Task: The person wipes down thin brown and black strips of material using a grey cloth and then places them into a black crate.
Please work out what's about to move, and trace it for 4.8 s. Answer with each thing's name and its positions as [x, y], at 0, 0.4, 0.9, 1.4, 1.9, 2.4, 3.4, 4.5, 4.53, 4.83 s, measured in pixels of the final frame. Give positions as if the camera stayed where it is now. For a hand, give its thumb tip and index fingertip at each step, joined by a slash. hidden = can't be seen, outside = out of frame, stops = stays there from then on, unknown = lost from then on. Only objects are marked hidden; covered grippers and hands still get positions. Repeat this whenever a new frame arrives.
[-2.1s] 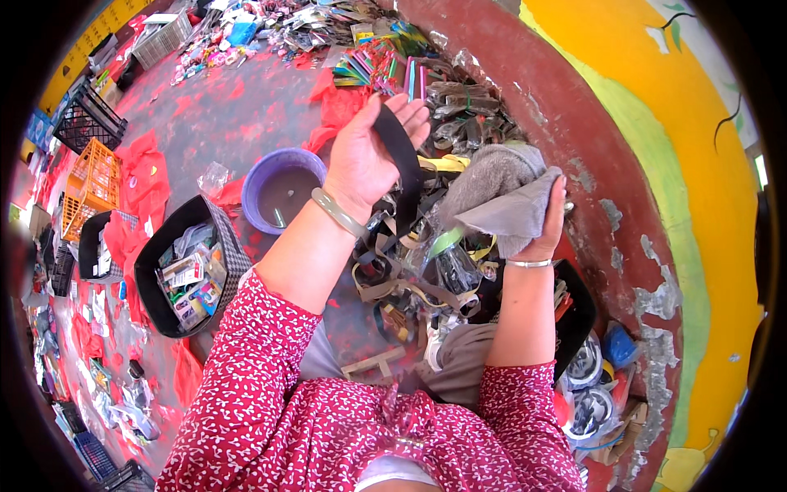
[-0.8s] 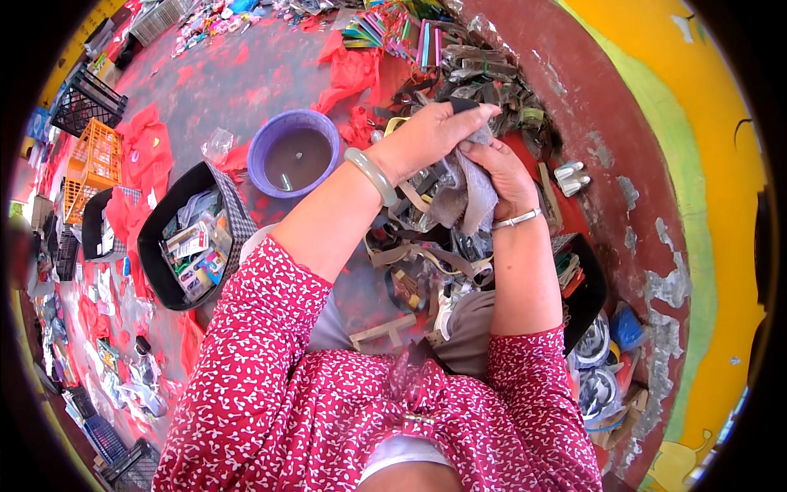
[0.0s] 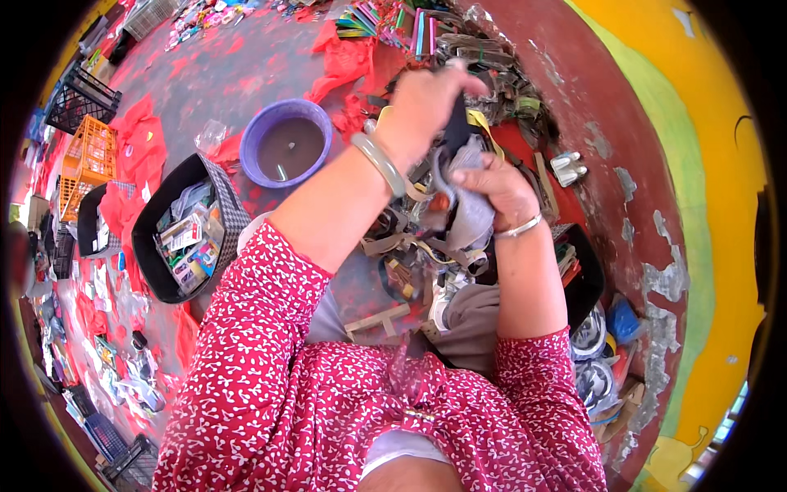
black strap: [456, 123] [449, 131] [434, 134] [487, 154] [471, 189] [489, 183] [480, 159] [439, 130] [450, 83] [479, 113]
grey cloth: [466, 197] [473, 222] [488, 243] [531, 234] [528, 224] [539, 202] [552, 181] [465, 114] [476, 131] [543, 129]
left hand: [460, 63]/[475, 87] [424, 42]/[449, 63] [370, 33]/[399, 39] [425, 89]/[414, 130] [497, 182]/[474, 191] [472, 191]/[473, 190] [474, 169]/[470, 178] [449, 104]/[468, 67] [443, 100]/[462, 64] [476, 113]/[491, 83]
right hand: [456, 174]/[446, 166] [455, 209]/[451, 202] [471, 246]/[466, 239] [541, 225]/[531, 218] [518, 222]/[512, 213] [525, 202]/[522, 192] [556, 164]/[552, 156] [472, 134]/[464, 109] [473, 136]/[460, 113] [586, 122]/[560, 103]

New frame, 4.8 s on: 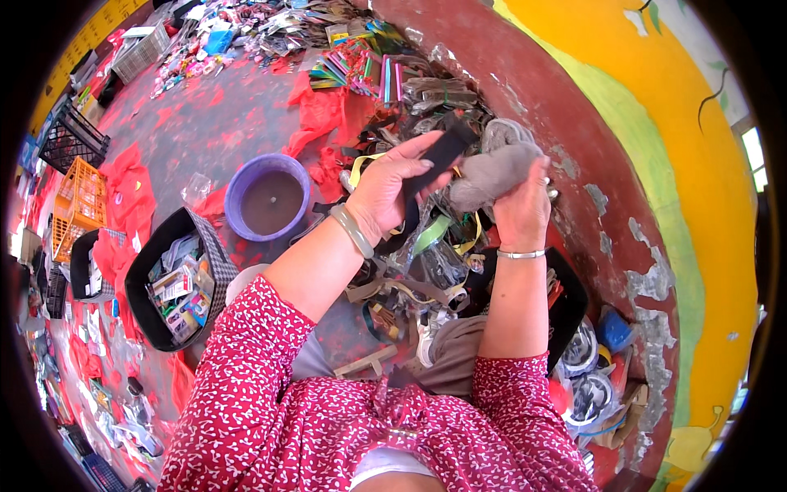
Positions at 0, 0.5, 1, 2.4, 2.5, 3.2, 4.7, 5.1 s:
black strap: [433, 162] [446, 186] [448, 194] [400, 257] [400, 258] [424, 224] [405, 145] [405, 145]
grey cloth: [494, 167] [482, 182] [470, 201] [467, 195] [460, 204] [470, 185] [411, 179] [407, 180]
left hand: [429, 164]/[443, 132] [454, 193]/[466, 186] [457, 205]/[463, 212] [456, 215]/[457, 215] [455, 216]/[456, 215] [451, 185]/[462, 224] [373, 132]/[421, 135] [378, 130]/[426, 135]
right hand: [534, 154]/[509, 140] [491, 183]/[485, 159] [472, 205]/[465, 174] [470, 175]/[469, 168] [469, 174]/[464, 169] [468, 180]/[468, 162] [413, 190]/[418, 181] [413, 187]/[416, 179]

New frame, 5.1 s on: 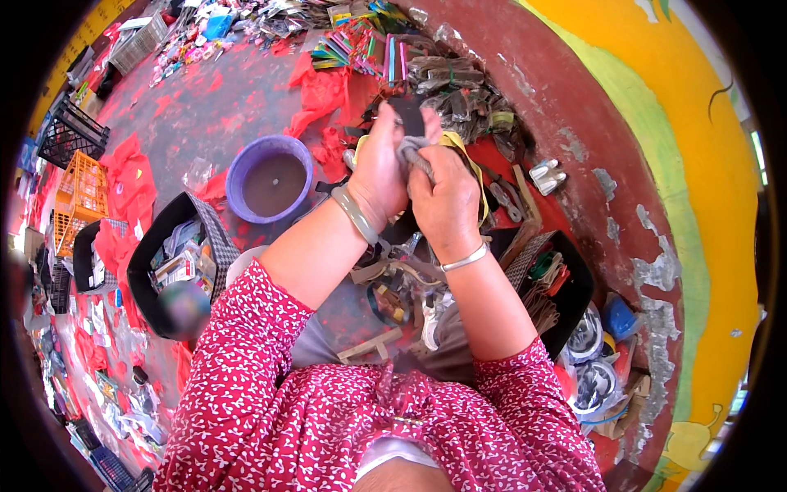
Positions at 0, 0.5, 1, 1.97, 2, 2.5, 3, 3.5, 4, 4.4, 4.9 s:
black strap: [411, 121] [445, 182] [420, 127] [433, 169] [436, 175] [426, 216] [432, 124] [430, 124] [424, 111] [422, 114] [413, 121]
grey cloth: [413, 156] [466, 134] [414, 155] [452, 135] [457, 133] [428, 130] [439, 151] [440, 149] [429, 151] [426, 157] [415, 168]
left hand: [381, 106]/[432, 110] [429, 131]/[472, 139] [393, 113]/[444, 127] [429, 136]/[458, 133] [431, 139]/[460, 136] [411, 119]/[442, 113] [424, 127]/[457, 124] [422, 127]/[453, 121] [411, 113]/[441, 105] [408, 112]/[437, 103] [402, 111]/[430, 101]
right hand: [419, 164]/[422, 155] [467, 136]/[469, 133] [417, 166]/[422, 160] [452, 141]/[460, 137] [459, 136]/[466, 134] [447, 150]/[437, 131] [443, 148]/[448, 139] [442, 142]/[447, 136] [433, 153]/[437, 143] [428, 159]/[430, 149] [420, 164]/[423, 153]

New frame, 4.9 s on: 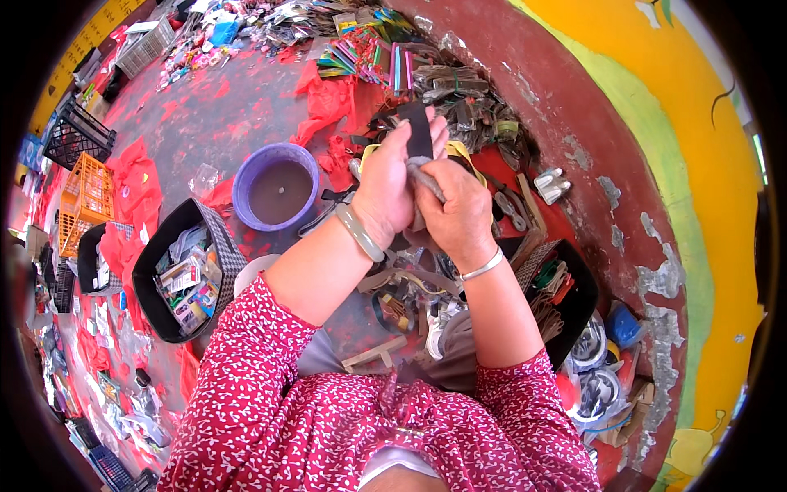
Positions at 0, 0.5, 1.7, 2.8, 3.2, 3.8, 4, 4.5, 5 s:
black strap: [418, 133] [435, 162] [422, 162] [422, 135] [450, 217] [405, 162] [430, 169] [414, 177] [429, 229]
grey cloth: [421, 180] [454, 168] [486, 213] [414, 170] [469, 142] [439, 247] [443, 240] [442, 157] [444, 161]
left hand: [407, 123]/[435, 112] [426, 138]/[457, 133] [414, 111]/[443, 108] [384, 108]/[449, 120] [458, 153]/[494, 163] [383, 96]/[422, 97] [389, 96]/[439, 119] [392, 104]/[444, 122] [416, 127]/[467, 151]
right hand: [426, 176]/[428, 165] [462, 147]/[467, 143] [493, 154]/[484, 143] [426, 193]/[421, 171] [472, 141]/[473, 130] [405, 212]/[397, 206] [430, 188]/[421, 193] [456, 168]/[464, 141] [452, 157]/[453, 141]

